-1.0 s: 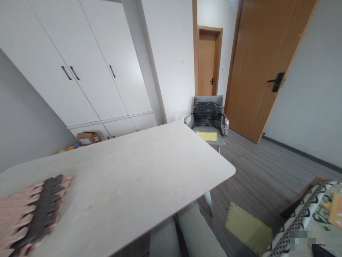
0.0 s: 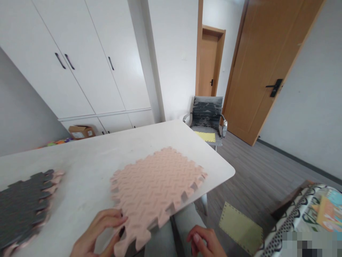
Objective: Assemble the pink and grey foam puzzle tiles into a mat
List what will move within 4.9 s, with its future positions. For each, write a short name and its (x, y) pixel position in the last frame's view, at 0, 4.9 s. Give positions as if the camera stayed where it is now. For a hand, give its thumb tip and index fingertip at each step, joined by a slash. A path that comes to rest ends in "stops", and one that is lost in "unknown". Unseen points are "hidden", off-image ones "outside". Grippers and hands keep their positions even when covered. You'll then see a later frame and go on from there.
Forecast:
pink foam puzzle tile: (156, 186) (197, 164)
dark grey foam puzzle tile: (21, 208) (132, 188)
left hand: (118, 230)/(121, 220) (84, 223)/(78, 211)
right hand: (194, 236)/(187, 244) (205, 186)/(203, 173)

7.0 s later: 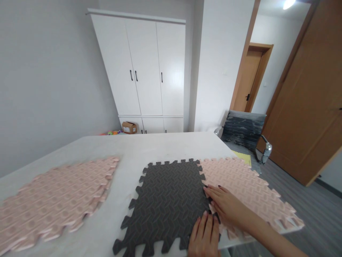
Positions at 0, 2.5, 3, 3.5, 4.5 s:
pink foam puzzle tile: (61, 196) (61, 196) (118, 179) (165, 164) (237, 192)
right hand: (214, 202)/(203, 190) (245, 233)/(234, 212) (244, 234)/(235, 218) (247, 230)/(240, 214) unknown

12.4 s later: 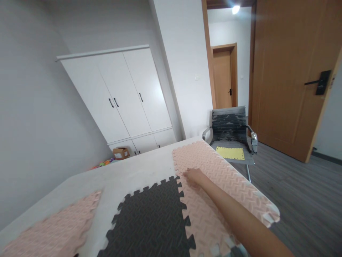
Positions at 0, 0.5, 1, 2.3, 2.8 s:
pink foam puzzle tile: (53, 232) (124, 192) (160, 171) (150, 170) (150, 171)

